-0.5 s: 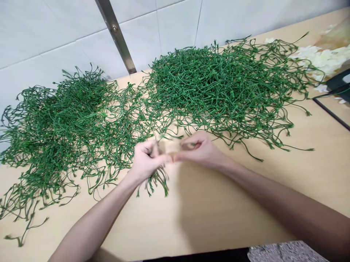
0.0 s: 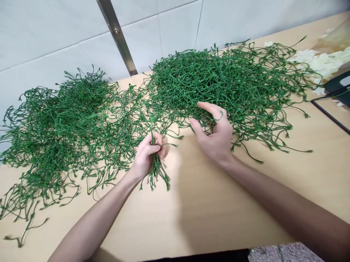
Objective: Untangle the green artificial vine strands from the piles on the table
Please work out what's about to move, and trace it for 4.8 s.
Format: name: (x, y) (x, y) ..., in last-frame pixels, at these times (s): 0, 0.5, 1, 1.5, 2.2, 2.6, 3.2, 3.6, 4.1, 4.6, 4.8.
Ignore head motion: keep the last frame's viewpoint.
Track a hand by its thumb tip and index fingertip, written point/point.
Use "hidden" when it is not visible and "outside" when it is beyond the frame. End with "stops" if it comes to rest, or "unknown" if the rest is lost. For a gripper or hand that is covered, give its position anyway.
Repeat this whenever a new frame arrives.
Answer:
small bunch of green artificial vine strands: (156, 160) (161, 159) (163, 158) (164, 158) (163, 159) (161, 159) (164, 159) (164, 159) (166, 160) (163, 162) (162, 164)
left hand: (161, 146)/(159, 145) (163, 151)/(169, 141) (175, 148)/(174, 139) (172, 142)/(170, 138) (174, 146)/(170, 139) (171, 147)/(167, 143) (174, 146)/(169, 144) (174, 144)/(170, 142) (176, 147)/(171, 146) (177, 154)/(157, 162) (180, 157)/(161, 166)
right hand: (192, 119)/(196, 105) (198, 115)/(193, 107) (192, 126)/(188, 126) (175, 151)/(171, 153) (176, 145)/(171, 146) (175, 143)/(173, 143) (180, 137)/(176, 146) (174, 144)/(170, 143) (178, 145)/(172, 144) (175, 151)/(168, 147) (172, 156)/(173, 158)

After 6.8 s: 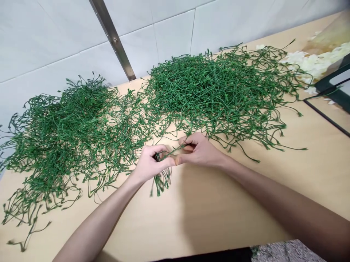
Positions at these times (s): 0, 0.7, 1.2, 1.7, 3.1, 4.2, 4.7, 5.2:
small bunch of green artificial vine strands: (162, 164) (164, 161) (165, 161) (162, 168) (165, 155) (166, 153) stops
left hand: (182, 160)/(168, 161) (173, 161)/(168, 138) (169, 148)/(172, 151) (180, 166)/(168, 170) (154, 138)/(161, 147) (160, 141)/(159, 137) (170, 146)/(162, 138) (166, 146)/(164, 142)
right hand: (169, 165)/(192, 152) (176, 147)/(188, 155) (174, 151)/(181, 162) (177, 179)/(179, 168) (193, 118)/(198, 96) (170, 147)/(172, 143) (174, 150)/(172, 145) (172, 151)/(173, 146)

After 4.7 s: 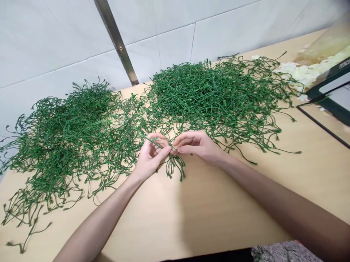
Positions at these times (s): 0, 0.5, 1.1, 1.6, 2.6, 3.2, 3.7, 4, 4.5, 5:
small bunch of green artificial vine strands: (171, 153) (170, 154) (164, 155) (164, 157) (167, 157) (167, 162) (170, 156) (169, 157) (163, 155) (164, 154)
left hand: (172, 148)/(164, 140) (168, 147)/(166, 143) (172, 146)/(169, 151) (173, 149)/(166, 160) (176, 149)/(172, 163) (182, 160)/(171, 172) (181, 153)/(175, 168) (175, 157)/(166, 169) (162, 137)/(166, 148) (167, 142)/(175, 140)
right hand: (176, 151)/(174, 147) (174, 152)/(175, 147) (176, 147)/(177, 147) (175, 149)/(172, 151) (176, 152)/(173, 155) (174, 155)/(182, 168) (170, 154)/(175, 168) (169, 164)/(184, 169) (192, 122)/(192, 128) (169, 156)/(167, 158)

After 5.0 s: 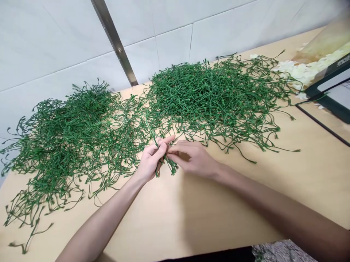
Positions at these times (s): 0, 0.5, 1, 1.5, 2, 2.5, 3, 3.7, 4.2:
small bunch of green artificial vine strands: (163, 154) (170, 150) (168, 152) (170, 154) (172, 157) (173, 162) (168, 163) (164, 161) (167, 166)
left hand: (166, 142)/(174, 139) (163, 141)/(167, 148) (161, 144)/(158, 150) (171, 145)/(157, 148) (174, 151)/(161, 152) (176, 152)/(160, 155) (174, 151)/(160, 153) (174, 150)/(162, 153) (182, 188)/(173, 174)
right hand: (168, 155)/(166, 157) (177, 137)/(176, 140) (174, 139)/(176, 142) (177, 141)/(178, 144) (175, 142)/(178, 148) (175, 158)/(181, 152) (174, 159)/(173, 152) (170, 165)/(181, 162) (170, 187)/(181, 178)

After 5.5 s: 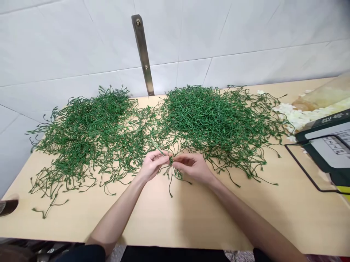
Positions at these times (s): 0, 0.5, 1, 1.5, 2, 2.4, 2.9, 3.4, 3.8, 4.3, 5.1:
small bunch of green artificial vine strands: (170, 161) (170, 164) (171, 167) (171, 167) (170, 166) (166, 167) (165, 165) (167, 166) (168, 164) (167, 166) (167, 162)
left hand: (170, 158)/(169, 156) (171, 162)/(170, 159) (174, 165)/(168, 162) (173, 164)/(167, 162) (174, 164)/(166, 161) (176, 168)/(167, 164) (175, 170)/(167, 164) (176, 167)/(171, 164) (174, 163)/(171, 161) (176, 168)/(170, 166) (174, 165)/(167, 177)
right hand: (172, 165)/(172, 161) (173, 168)/(174, 163) (172, 170)/(175, 165) (172, 170)/(174, 168) (172, 168)/(173, 168) (171, 175)/(173, 171) (174, 168)/(174, 171) (172, 165)/(174, 163) (177, 163)/(170, 163) (176, 167)/(173, 169) (173, 166)/(176, 177)

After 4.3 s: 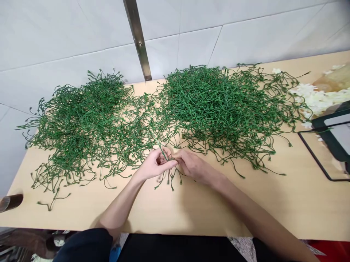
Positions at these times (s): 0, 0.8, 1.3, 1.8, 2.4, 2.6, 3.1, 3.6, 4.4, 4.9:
left hand: (177, 162)/(170, 158) (174, 158)/(168, 170) (173, 175)/(160, 170) (177, 175)/(158, 169) (162, 144)/(167, 153) (165, 147)/(173, 151) (173, 154)/(172, 153) (169, 152)/(171, 150) (171, 153)/(168, 153) (175, 158)/(169, 154)
right hand: (177, 159)/(173, 161) (174, 159)/(177, 170) (164, 177)/(180, 175) (166, 175)/(185, 174) (203, 135)/(194, 134) (194, 137)/(194, 129) (170, 165)/(173, 161) (176, 154)/(177, 152) (173, 158)/(172, 161) (169, 162)/(173, 158)

